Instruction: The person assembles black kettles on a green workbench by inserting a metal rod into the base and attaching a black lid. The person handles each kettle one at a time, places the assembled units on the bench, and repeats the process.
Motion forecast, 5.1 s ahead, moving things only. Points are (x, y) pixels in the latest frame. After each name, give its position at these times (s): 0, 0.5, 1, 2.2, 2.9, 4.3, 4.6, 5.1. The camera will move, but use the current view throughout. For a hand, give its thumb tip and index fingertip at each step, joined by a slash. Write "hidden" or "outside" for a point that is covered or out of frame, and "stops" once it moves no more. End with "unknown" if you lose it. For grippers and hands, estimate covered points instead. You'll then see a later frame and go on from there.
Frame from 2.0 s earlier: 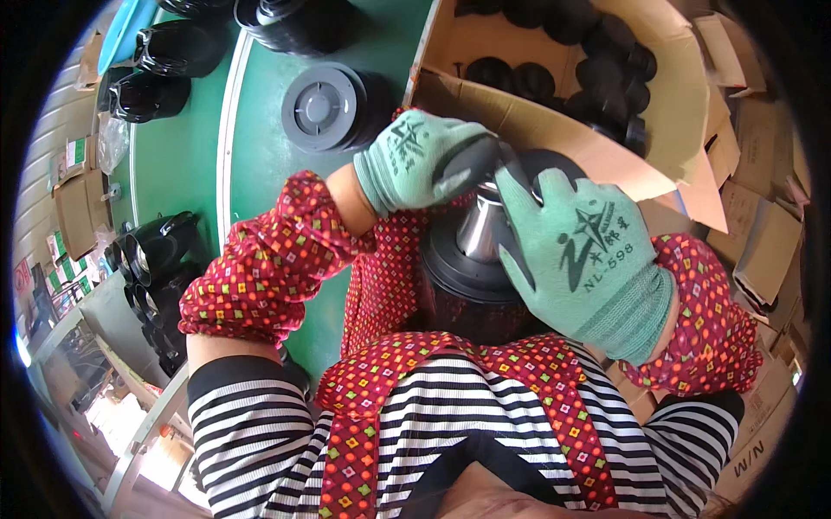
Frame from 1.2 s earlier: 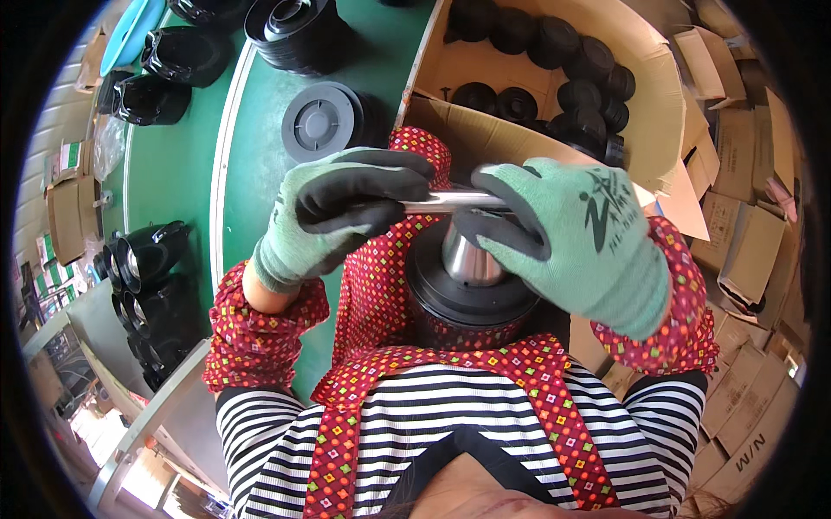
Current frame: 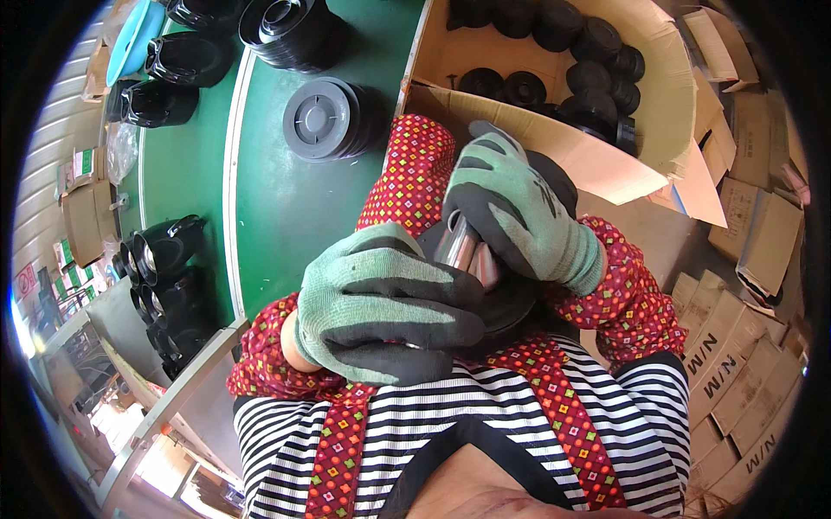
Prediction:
metal T-handle wrench: (465, 253) (469, 227) (436, 216) (324, 233) (307, 277) stops
black kettle: (500, 305) (437, 248) (493, 290) (474, 278) (181, 171) (186, 94) stops
black kettle: (166, 248) (166, 248) (166, 248) (166, 248) (166, 248) (257, 214) (345, 244) (325, 259)
left hand: (440, 369)/(469, 338) (499, 418)/(498, 369) (402, 260)/(439, 198) (321, 254)/(305, 236) (197, 227)/(195, 208) (270, 287)/(245, 281) (261, 275)/(263, 247) (324, 280)/(323, 242)
right hand: (463, 226)/(441, 186) (471, 239)/(446, 191) (500, 250)/(484, 185) (489, 291)/(492, 224) (311, 139)/(298, 119) (224, 244)/(252, 191) (346, 279)/(331, 227) (300, 175)/(272, 125)

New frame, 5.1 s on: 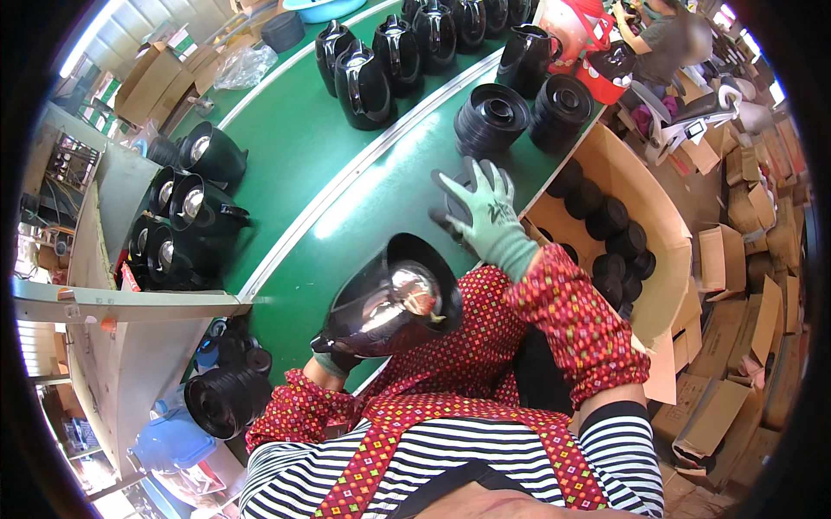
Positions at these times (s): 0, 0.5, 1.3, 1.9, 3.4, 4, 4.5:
metal T-handle wrench: (387, 303) (387, 303) (387, 303) (387, 303) (387, 303) (398, 298) (476, 264)
black kettle: (393, 301) (412, 305) (490, 328) (514, 337) (515, 345) (555, 365) (548, 355)
round black base lid: (467, 202) (503, 243) (570, 336) (591, 360) (603, 375) (578, 311) (550, 331)
left hand: (400, 315)/(412, 285) (402, 299)/(421, 284) (439, 311)/(436, 270) (456, 339)/(455, 282) (490, 342)/(503, 316) (393, 316)/(393, 261) (420, 291)/(445, 248)
right hand: (434, 225)/(439, 175) (481, 262)/(495, 194) (569, 289)/(528, 284) (622, 356)/(585, 284) (559, 418)/(601, 335) (566, 317)/(550, 295) (553, 308)/(558, 265)

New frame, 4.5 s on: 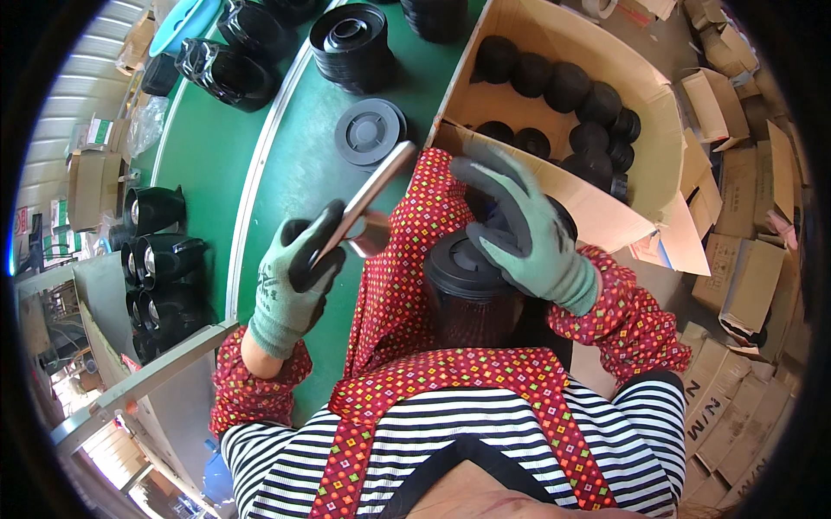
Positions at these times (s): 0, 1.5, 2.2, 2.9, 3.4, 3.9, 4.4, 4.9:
metal T-handle wrench: (365, 214) hidden (479, 228) (337, 267) (312, 295) stops
black kettle: (474, 296) (482, 311) (475, 285) (477, 288) (360, 200) (197, 167) (192, 110) (192, 110)
black kettle: (156, 209) (156, 209) (156, 209) (156, 209) (156, 209) (156, 209) (156, 209) (169, 190)
round black base lid: (470, 262) (479, 293) (472, 275) (519, 254) hidden hidden hidden hidden
left hand: (331, 263)/(334, 210) (469, 254)/(451, 161) (468, 207)/(483, 179) (326, 283)/(305, 262) (339, 305)/(328, 279) (204, 186)/(207, 187) (188, 118)/(169, 140) (170, 184)/(154, 192)
right hand: (478, 226)/(455, 174) (454, 231)/(447, 206) (517, 252)/(500, 188) (502, 258)/(498, 212) (410, 152)/(383, 148) (366, 239)/(351, 207) stops

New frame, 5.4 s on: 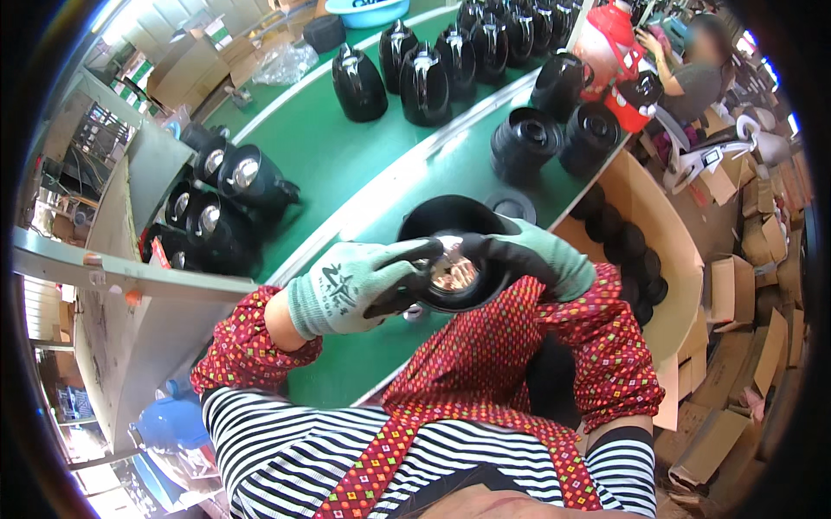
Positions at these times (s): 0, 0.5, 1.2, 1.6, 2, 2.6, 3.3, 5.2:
black kettle: (453, 254) (470, 316) (422, 309) (478, 313) (504, 324) (531, 326) (532, 323) (539, 345)
round black base lid: (510, 210) (510, 210) (508, 218) (553, 311) (588, 338) (608, 337) (606, 339) (605, 377)
left hand: (400, 297)/(420, 263) (430, 330)/(416, 254) (409, 299)/(432, 289) (437, 303)/(459, 288) (480, 345)/(500, 313) (492, 322)/(493, 286) (472, 306)/(462, 266) (494, 331)/(510, 287)
right hand: (468, 236)/(457, 220) (540, 329)/(513, 322) (492, 234)/(506, 186) (545, 350)/(559, 265) (564, 384)/(587, 293) (591, 344)/(602, 287) (621, 310)/(596, 273) (628, 356)/(583, 314)

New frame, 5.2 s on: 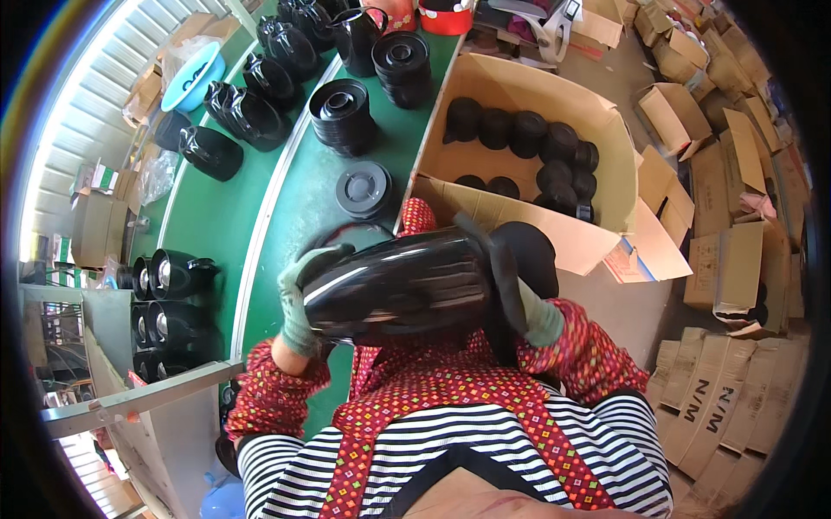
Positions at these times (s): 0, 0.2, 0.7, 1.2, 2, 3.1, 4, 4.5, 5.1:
metal T-handle wrench: (311, 325) (311, 325) (311, 325) (311, 325) (437, 219) (446, 212) (447, 230) (454, 227) (442, 243)
black kettle: (400, 288) (408, 296) (446, 270) (474, 315) (475, 289) (479, 308) (452, 278) stops
round black base lid: (493, 283) (476, 285) (530, 256) (465, 264) (473, 276) (480, 286) (448, 263) stops
left hand: (366, 296)/(360, 250) (414, 306)/(423, 265) (404, 278)/(389, 239) (324, 328)/(300, 286) (450, 277)/(465, 224) (451, 248)/(460, 207) (439, 224)/(446, 198) (442, 250)/(435, 230) (547, 288)/(551, 254)
right hand: (513, 245)/(441, 232) (463, 356)/(446, 247) (509, 225)/(487, 207) (439, 245)/(461, 238) (433, 224)/(416, 201) (444, 241)/(426, 231) (481, 251)/(460, 212) (383, 234)/(352, 230) (408, 260)/(378, 244)

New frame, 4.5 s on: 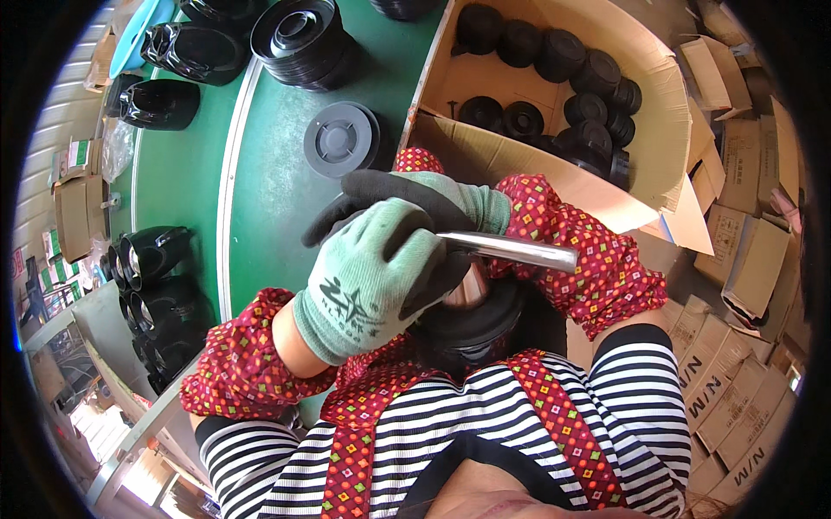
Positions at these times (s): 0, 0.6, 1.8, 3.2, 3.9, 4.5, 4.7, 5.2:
metal T-handle wrench: (467, 257) (447, 269) (325, 233) (259, 322) (259, 322) (259, 322) hidden hidden
black kettle: (467, 337) (467, 337) (461, 330) (169, 130) stops
black kettle: (154, 254) (154, 254) (154, 254) (154, 254) (178, 241) (328, 351) (326, 329) (315, 298)
round black base lid: (467, 315) (467, 315) (460, 291) hidden hidden hidden hidden hidden
round black base lid: (341, 139) (341, 139) (341, 139) (341, 139) (341, 139) (341, 139) (341, 139) (328, 177)
left hand: (446, 269)/(437, 250) (579, 356)/(595, 303) (296, 272)/(309, 254) (193, 136)/(159, 156) (218, 272)/(200, 269) (296, 344)/(317, 294) (304, 326)/(329, 281) (293, 298)/(316, 261)
right hand: (359, 251)/(316, 242) (399, 267)/(356, 255) (476, 295)/(458, 205) (355, 240)/(341, 208) (237, 247)/(255, 168) (359, 371)/(316, 291) (298, 278)/(275, 242) (326, 214)/(308, 127)

